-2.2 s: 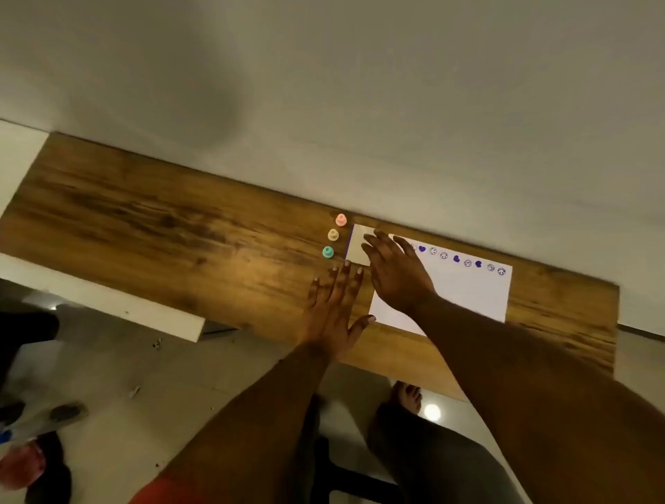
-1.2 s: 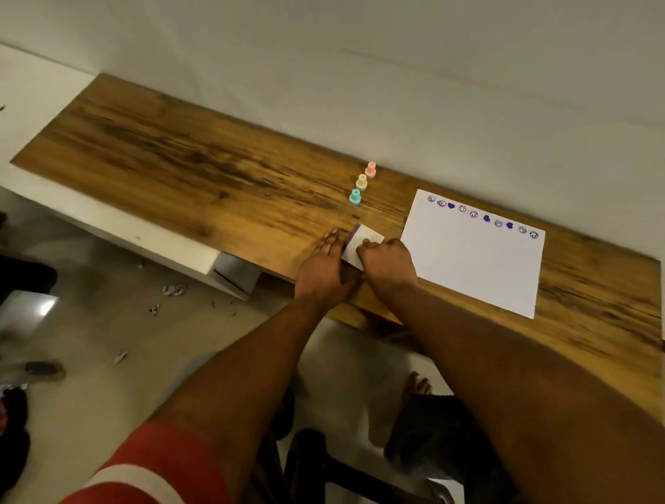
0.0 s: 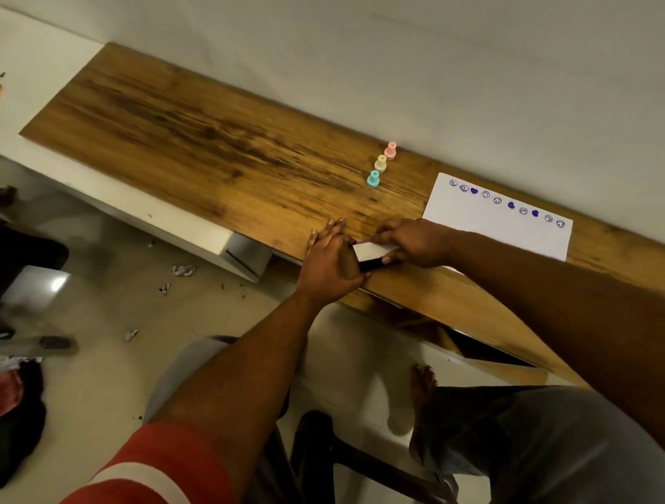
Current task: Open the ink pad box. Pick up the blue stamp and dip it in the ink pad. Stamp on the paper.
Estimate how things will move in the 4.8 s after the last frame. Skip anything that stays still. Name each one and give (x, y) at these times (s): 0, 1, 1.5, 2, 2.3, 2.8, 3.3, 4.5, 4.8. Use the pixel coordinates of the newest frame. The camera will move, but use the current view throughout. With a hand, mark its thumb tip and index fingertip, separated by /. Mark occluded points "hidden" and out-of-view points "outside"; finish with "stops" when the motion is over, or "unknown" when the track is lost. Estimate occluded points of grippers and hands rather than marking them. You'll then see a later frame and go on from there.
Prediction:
white ink pad lid: (373, 250) (370, 227) stops
blue stamp: (373, 179) (373, 179) (372, 183) (342, 207) (324, 221) (346, 228) (365, 259) (470, 221) (448, 182)
left hand: (367, 274)/(353, 243) (370, 272)/(341, 227) (347, 234)/(325, 209) (337, 229)/(317, 207) (325, 231)/(321, 222) (336, 235)/(330, 224) (336, 242)/(325, 213) (449, 245)/(433, 212) (450, 245)/(433, 212)
right hand: (382, 259)/(370, 239) (369, 220)/(365, 211) (373, 171)/(393, 173) (347, 203)/(353, 202) (322, 222)/(337, 224) (342, 228)/(355, 225) (371, 265)/(370, 247) (486, 213)/(494, 223) (455, 175)/(463, 178)

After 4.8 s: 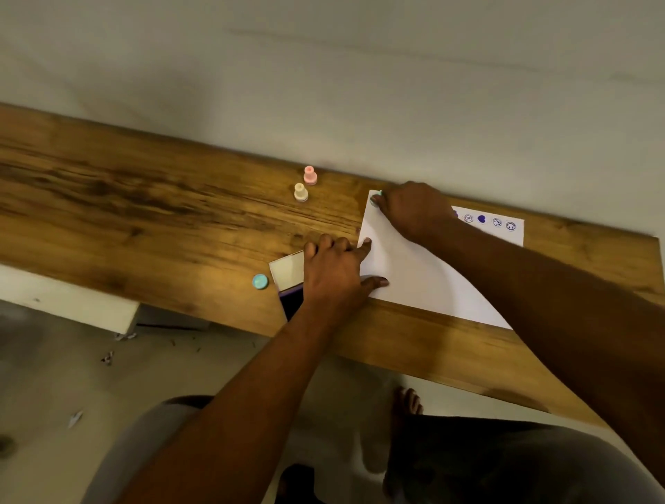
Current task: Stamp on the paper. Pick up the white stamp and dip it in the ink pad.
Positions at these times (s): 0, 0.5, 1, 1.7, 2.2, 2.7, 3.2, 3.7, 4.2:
blue stamp: (378, 196) (367, 181) (383, 177) (407, 171) (417, 217) (333, 249) (228, 286) (234, 288) (235, 289)
left hand: (385, 274)/(363, 237) (380, 274)/(358, 235) (379, 272)/(359, 234) (381, 275)/(359, 238) (378, 274)/(357, 239) (292, 265)/(283, 237) (259, 288)/(249, 271) (256, 285)/(248, 266) (256, 284)/(245, 275)
right hand: (376, 193)/(389, 193) (372, 176)/(388, 173) (369, 202)/(384, 196) (415, 165)/(413, 190) (422, 210)/(418, 225) (339, 248)/(346, 233) (246, 281)/(245, 264) (251, 277)/(246, 270) (248, 283)/(237, 271)

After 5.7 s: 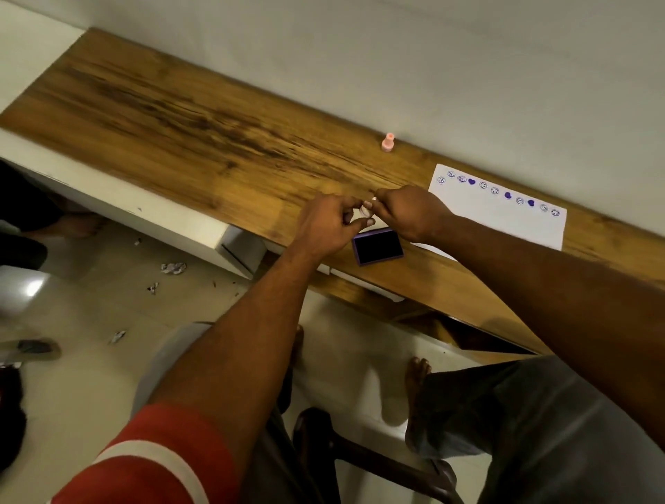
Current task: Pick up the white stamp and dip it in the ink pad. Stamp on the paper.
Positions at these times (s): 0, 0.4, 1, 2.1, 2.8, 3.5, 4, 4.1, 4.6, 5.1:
cream white stamp: (370, 205) (363, 226) (366, 251) (394, 238) (454, 180) (454, 177) (454, 175) (482, 166) (483, 197) (387, 217)
left hand: (371, 218)/(364, 205) (359, 238)/(352, 218) (347, 242)/(343, 217) (402, 211)/(403, 193) (442, 230)/(438, 188) (437, 232)/(434, 190) (436, 235)/(430, 193) (439, 235)/(434, 193) (448, 224)/(438, 186) (354, 237)/(346, 227)
right hand: (369, 201)/(381, 209) (364, 226)/(377, 223) (372, 255)/(373, 238) (396, 237)/(405, 231) (458, 172)/(468, 174) (454, 177)/(465, 177) (458, 174)/(466, 177) (493, 159)/(488, 182) (488, 194)/(480, 200) (385, 222)/(386, 208)

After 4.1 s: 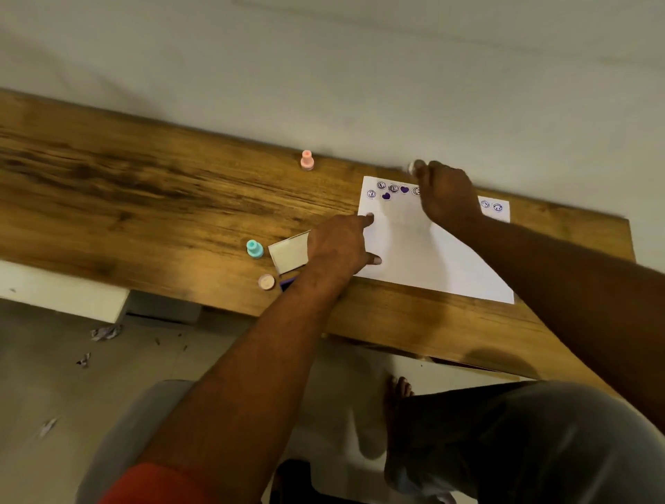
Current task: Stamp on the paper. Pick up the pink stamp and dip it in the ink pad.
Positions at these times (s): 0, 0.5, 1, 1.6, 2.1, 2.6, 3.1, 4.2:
cream white stamp: (412, 168) (417, 207) (306, 255) (259, 278) (248, 275) (237, 272) stops
pink stamp: (306, 160) (306, 160) (306, 160) (306, 160) (306, 160) (306, 160) (308, 156) (277, 258)
left hand: (380, 254)/(367, 207) (386, 241)/(368, 199) (275, 282)/(265, 271) (266, 279)/(255, 257) (265, 284)/(252, 269) (244, 274)/(233, 255) (237, 269)/(217, 249) (275, 275)/(268, 251)
right hand: (420, 162)/(422, 186) (419, 204)/(415, 210) (305, 260)/(304, 242) (259, 277)/(256, 257) (254, 286)/(252, 282) (289, 238)/(294, 229) (303, 152)/(326, 137) (268, 255)/(281, 247)

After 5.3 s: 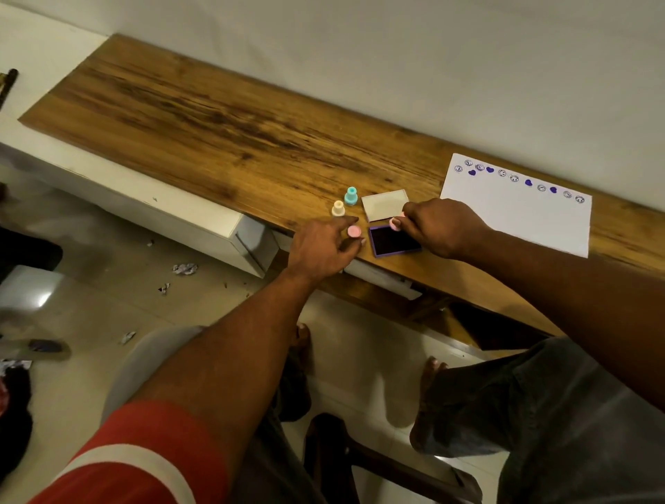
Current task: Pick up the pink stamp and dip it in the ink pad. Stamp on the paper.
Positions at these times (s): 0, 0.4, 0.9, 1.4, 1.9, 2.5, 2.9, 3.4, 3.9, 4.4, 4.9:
purple ink pad base: (394, 239) (388, 239) (392, 234) (374, 245) (389, 233) stops
pink stamp: (396, 223) (390, 229) (388, 241) (373, 254) (487, 189) (489, 168) (504, 138) (505, 151) (506, 162) (515, 178) (374, 218)
left hand: (362, 236)/(352, 212) (387, 246)/(377, 214) (388, 244)/(377, 214) (372, 262)/(364, 232) (459, 222)/(448, 186) (487, 225)/(471, 180) (488, 225)/(470, 181) (489, 227)/(472, 182) (493, 224)/(475, 178) (460, 214)/(447, 186) (361, 242)/(347, 218)
right hand: (394, 221)/(404, 220) (390, 227)/(400, 221) (391, 249)/(396, 234) (379, 255)/(384, 242) (490, 180)/(500, 193) (493, 161)/(504, 167) (512, 131)/(528, 141) (491, 175)/(504, 174) (514, 158)/(512, 171) (516, 176)/(511, 180) (377, 221)/(373, 206)

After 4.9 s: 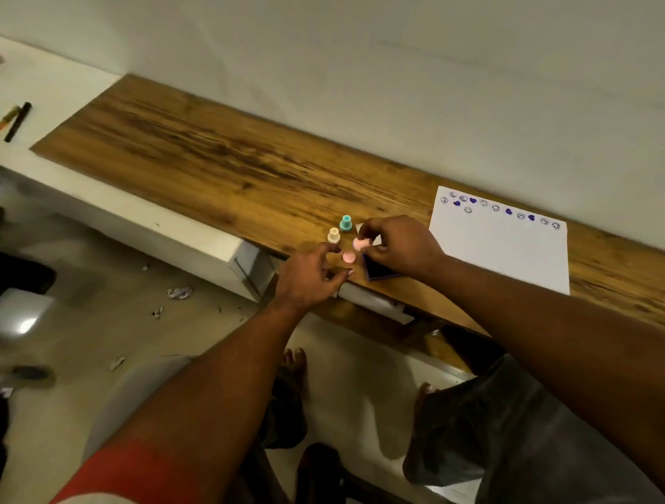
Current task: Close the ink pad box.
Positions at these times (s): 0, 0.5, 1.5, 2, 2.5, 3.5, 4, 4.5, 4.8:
purple ink pad base: (379, 270) (379, 270) (379, 270) (379, 270) (378, 275) (385, 267) (384, 264) (379, 245) (389, 217)
white ink pad lid: (364, 231) (364, 231) (376, 233) (381, 234) (386, 261) (385, 265) (384, 261) (390, 250) (401, 220)
pink stamp: (361, 244) (349, 254) (336, 254) (337, 250) (337, 250) (337, 250) (337, 250) hidden hidden
left hand: (350, 267)/(336, 245) (349, 257)/(341, 243) (345, 260)/(334, 242) (372, 282)/(349, 244) (370, 277)/(353, 245) (373, 278)/(352, 245) (375, 279)/(352, 252) (386, 283)/(361, 247) (403, 266)/(384, 229)
right hand: (363, 247)/(360, 233) (345, 253)/(345, 243) (371, 238)/(368, 210) (380, 238)/(375, 221) (383, 277)/(376, 256) (383, 268)/(386, 247) (368, 271)/(398, 248) (374, 271)/(396, 233) (388, 240)/(404, 202)

